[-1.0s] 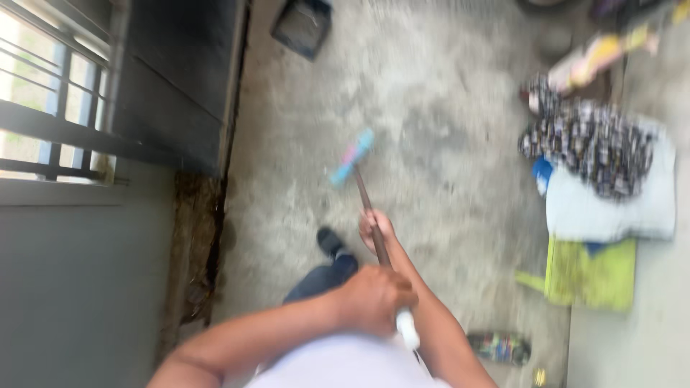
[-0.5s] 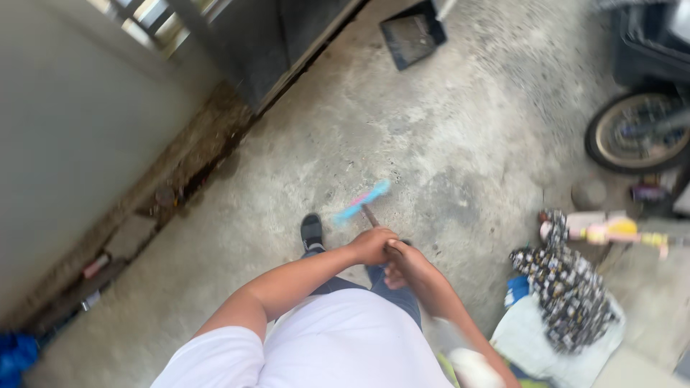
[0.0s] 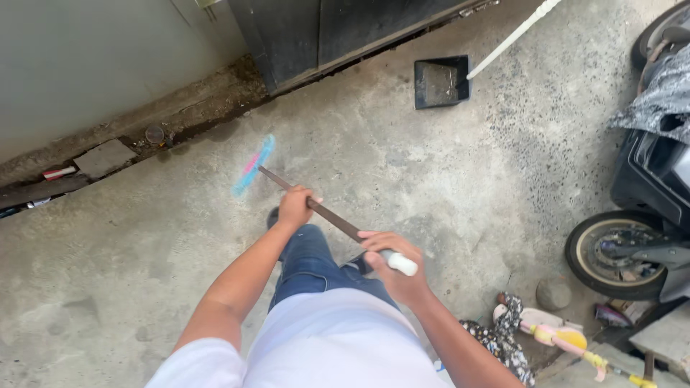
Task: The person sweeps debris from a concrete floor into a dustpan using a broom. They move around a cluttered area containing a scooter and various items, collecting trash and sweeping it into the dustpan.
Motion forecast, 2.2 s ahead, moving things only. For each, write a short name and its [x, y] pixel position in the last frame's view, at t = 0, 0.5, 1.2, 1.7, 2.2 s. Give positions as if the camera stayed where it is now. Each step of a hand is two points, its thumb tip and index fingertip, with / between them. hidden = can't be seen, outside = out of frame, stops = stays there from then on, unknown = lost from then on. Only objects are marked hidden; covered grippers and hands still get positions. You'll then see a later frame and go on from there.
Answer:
broom with brown handle and blue-pink head: [318, 209] [338, 125] [389, 88] [426, 87] [448, 116]
left hand: [320, 201]/[312, 203] [338, 143]/[337, 138] [381, 115]/[384, 109] [410, 116]/[413, 112] [433, 148]/[435, 145]
right hand: [367, 254]/[368, 253] [377, 133]/[378, 128] [433, 95]/[433, 88] [475, 86]/[477, 78] [496, 114]/[499, 105]

